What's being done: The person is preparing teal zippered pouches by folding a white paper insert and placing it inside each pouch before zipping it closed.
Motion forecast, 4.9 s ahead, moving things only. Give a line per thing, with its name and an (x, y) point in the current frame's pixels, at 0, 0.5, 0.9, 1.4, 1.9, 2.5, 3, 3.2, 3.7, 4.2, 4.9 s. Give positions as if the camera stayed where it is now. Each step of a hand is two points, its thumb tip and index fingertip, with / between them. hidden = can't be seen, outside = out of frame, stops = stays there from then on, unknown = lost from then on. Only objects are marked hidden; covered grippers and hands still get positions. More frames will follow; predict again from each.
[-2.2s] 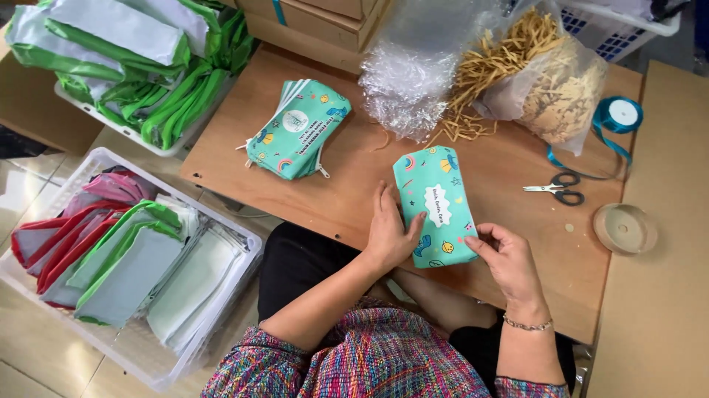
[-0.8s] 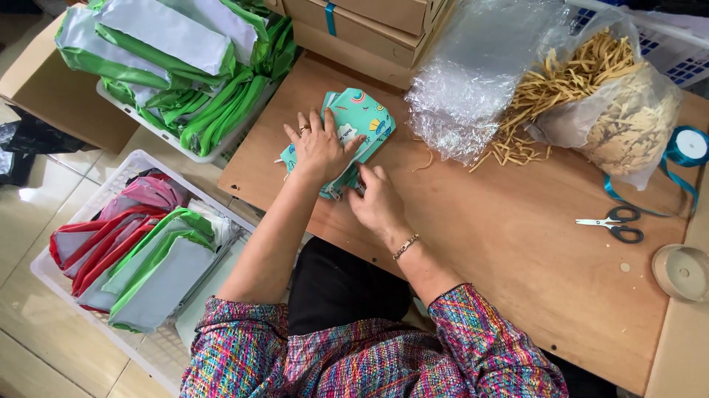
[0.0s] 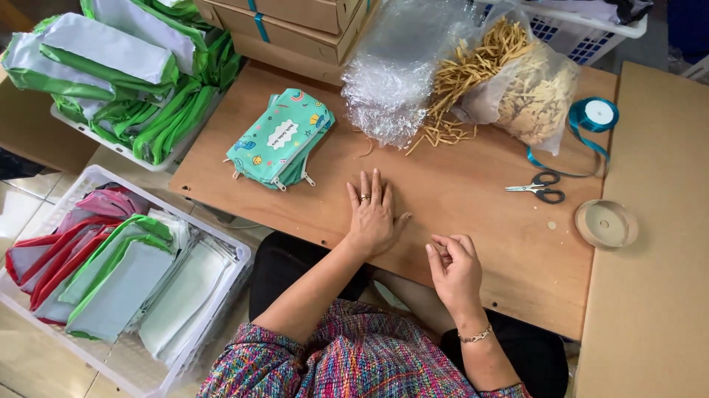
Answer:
teal zippered pouch with white lining: (185, 296) (185, 296) (185, 296) (195, 287) (193, 291) (194, 288) (184, 284) (194, 275) (400, 235) (422, 233) (428, 225)
left hand: (412, 219)/(389, 185) (386, 248)/(382, 250) (239, 260)/(238, 265) (218, 307)/(199, 302) (209, 314)/(167, 313) (194, 314)/(196, 321) (163, 297)/(164, 305) (186, 294)/(186, 297) (390, 250)/(390, 251) (419, 261)/(425, 219) (434, 235)/(427, 230)
right hand: (430, 247)/(433, 240) (406, 257)/(405, 253) (304, 273)/(301, 270) (221, 271)/(218, 267) (233, 284)/(222, 259) (230, 267)/(233, 267) (220, 267)/(208, 269) (246, 266)/(235, 259) (447, 255)/(446, 242) (396, 252)/(414, 221) (458, 237)/(457, 238)

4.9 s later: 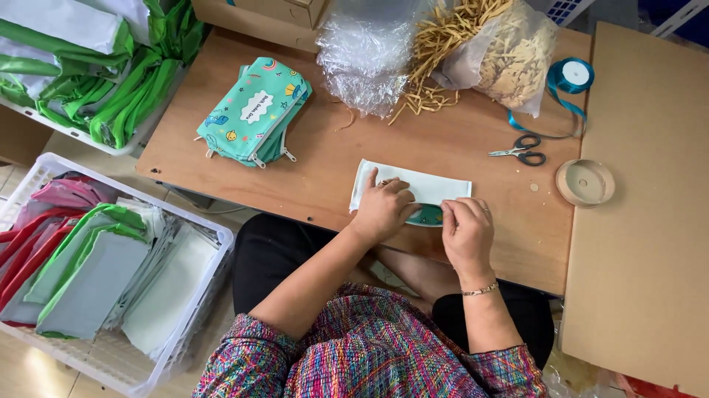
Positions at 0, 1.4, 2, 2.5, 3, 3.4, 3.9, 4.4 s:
teal zippered pouch with white lining: (412, 195) (401, 237) (406, 240) (433, 255) (445, 261) (439, 256) (428, 251) (453, 259)
left hand: (418, 205)/(411, 201) (426, 184)/(433, 174) (425, 183)/(432, 174) (427, 187)/(428, 198) (435, 192)/(432, 196) (430, 187)/(429, 198) (441, 196)/(439, 192) (440, 197)/(432, 196)
right hand: (442, 204)/(442, 205) (442, 194)/(438, 183) (430, 198)/(428, 204) (445, 198)/(436, 206) (451, 199)/(442, 202) (442, 194)/(436, 195) (453, 189)/(437, 184) (462, 192)/(460, 200)

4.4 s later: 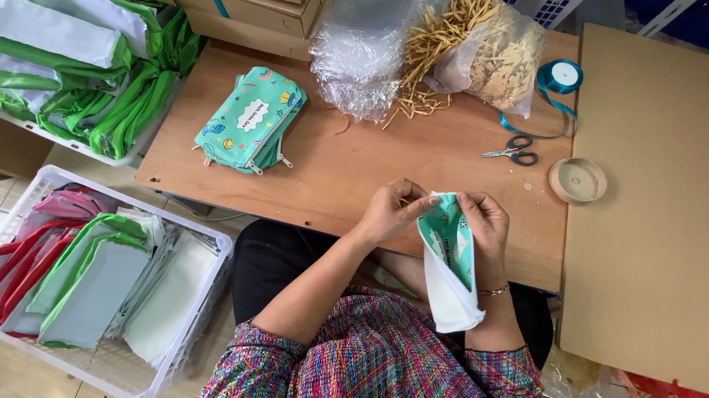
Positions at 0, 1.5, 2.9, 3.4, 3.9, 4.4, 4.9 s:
teal zippered pouch with white lining: (450, 261) (435, 229) (437, 231) (443, 249) (447, 246) (428, 237) (437, 240)
left hand: (436, 200)/(429, 199) (411, 181)/(410, 190) (430, 200)/(438, 185) (423, 209)/(420, 222) (420, 221)/(428, 219) (431, 203)/(427, 199) (432, 220)/(432, 205)
right hand: (458, 195)/(456, 203) (451, 205)/(448, 206) (450, 197)/(443, 199) (439, 212)/(432, 217) (448, 202)/(442, 212) (441, 197)/(430, 205) (464, 192)/(455, 200)

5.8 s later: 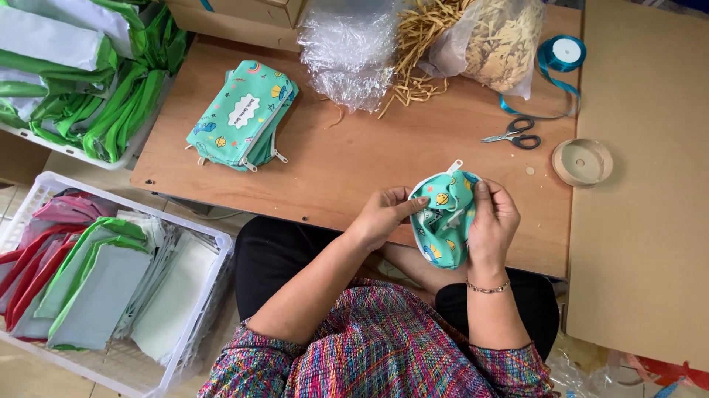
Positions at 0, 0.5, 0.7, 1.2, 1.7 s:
left hand: (432, 201)/(429, 203) (425, 187)/(425, 195) (413, 178)/(415, 195) (419, 185)/(421, 194) (418, 190)/(417, 199)
right hand: (479, 181)/(472, 179) (469, 180)/(460, 182) (473, 183)/(467, 187) (462, 197)/(456, 197) (475, 193)/(469, 194)

